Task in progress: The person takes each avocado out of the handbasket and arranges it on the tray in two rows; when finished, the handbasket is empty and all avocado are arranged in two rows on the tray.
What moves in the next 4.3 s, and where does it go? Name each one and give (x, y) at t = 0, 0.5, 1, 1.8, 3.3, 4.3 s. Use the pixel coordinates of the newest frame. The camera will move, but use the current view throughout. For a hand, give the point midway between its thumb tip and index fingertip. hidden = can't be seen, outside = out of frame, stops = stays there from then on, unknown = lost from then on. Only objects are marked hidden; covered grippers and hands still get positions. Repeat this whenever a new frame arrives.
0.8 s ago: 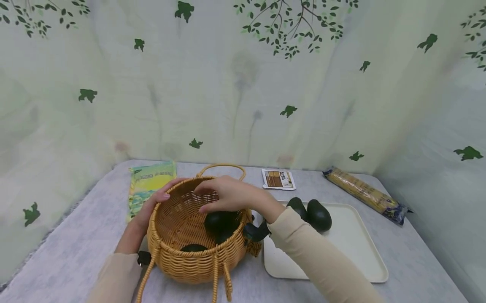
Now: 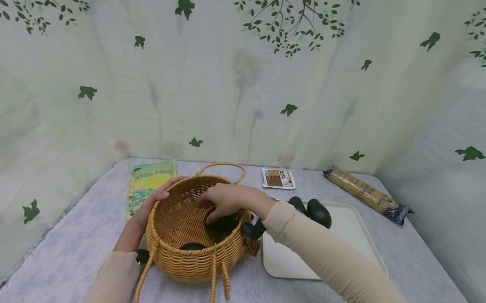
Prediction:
dark green avocado: (219, 221) (216, 220) (209, 225) (199, 225) (207, 221) (226, 215)
right hand: (195, 214) (200, 215) (198, 225) (187, 224) (198, 217) (220, 208)

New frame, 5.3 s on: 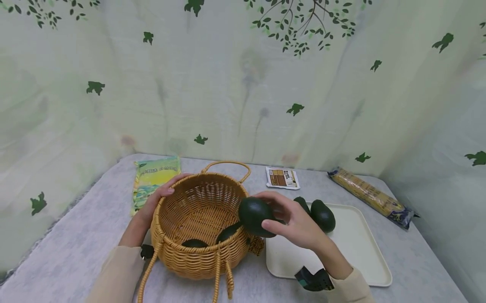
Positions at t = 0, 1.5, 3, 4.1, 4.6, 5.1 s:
dark green avocado: (257, 216) (276, 224) (278, 249) (278, 254) stops
right hand: (250, 209) (266, 213) (270, 233) (252, 207) (235, 197) (221, 195)

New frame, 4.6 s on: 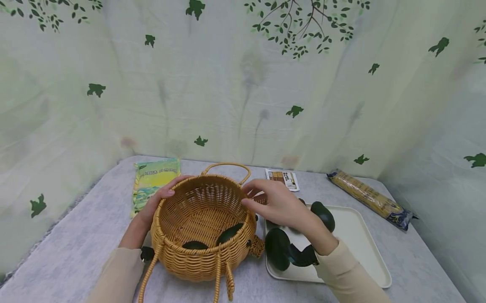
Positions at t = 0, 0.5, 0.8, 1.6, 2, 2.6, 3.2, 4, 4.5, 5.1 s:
right hand: (235, 198) (221, 196) (205, 198) (198, 217) (199, 222) (198, 224) (195, 224) (194, 227) (193, 237) (195, 236)

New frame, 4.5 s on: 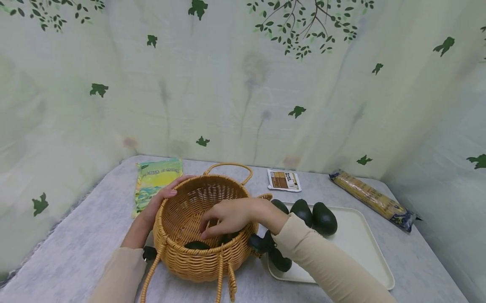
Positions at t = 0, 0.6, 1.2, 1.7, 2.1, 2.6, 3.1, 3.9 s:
dark green avocado: (229, 237) (229, 237) (229, 237) (227, 239) (221, 238) (219, 234) stops
right hand: (195, 235) (197, 233) (203, 238) (208, 241) (211, 244) (206, 246) (207, 247) (204, 243)

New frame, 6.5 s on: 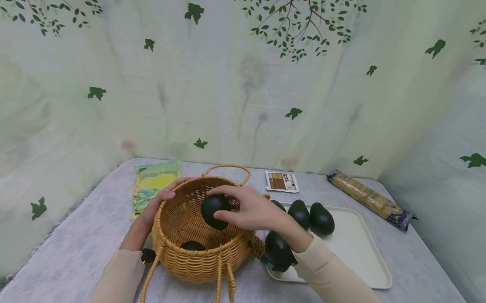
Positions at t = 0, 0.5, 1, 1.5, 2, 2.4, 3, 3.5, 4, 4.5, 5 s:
dark green avocado: (216, 211) (238, 210) (261, 205) (288, 217) (302, 230) (308, 244) (302, 255) (302, 261) stops
right hand: (204, 206) (231, 199) (256, 195) (281, 208) (294, 219) (297, 230) (293, 238) (297, 231) (272, 206) (246, 196) (230, 196)

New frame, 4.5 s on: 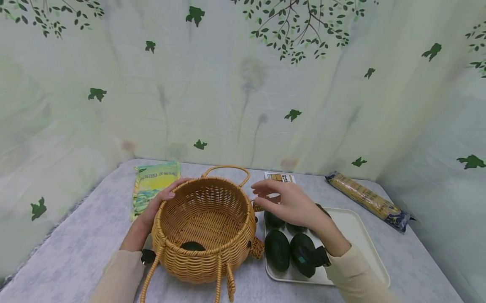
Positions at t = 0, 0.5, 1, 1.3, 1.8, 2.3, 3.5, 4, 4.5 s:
right hand: (246, 196) (230, 196) (208, 200) (196, 205) (181, 212) (179, 219) (175, 228) (184, 220) (176, 234)

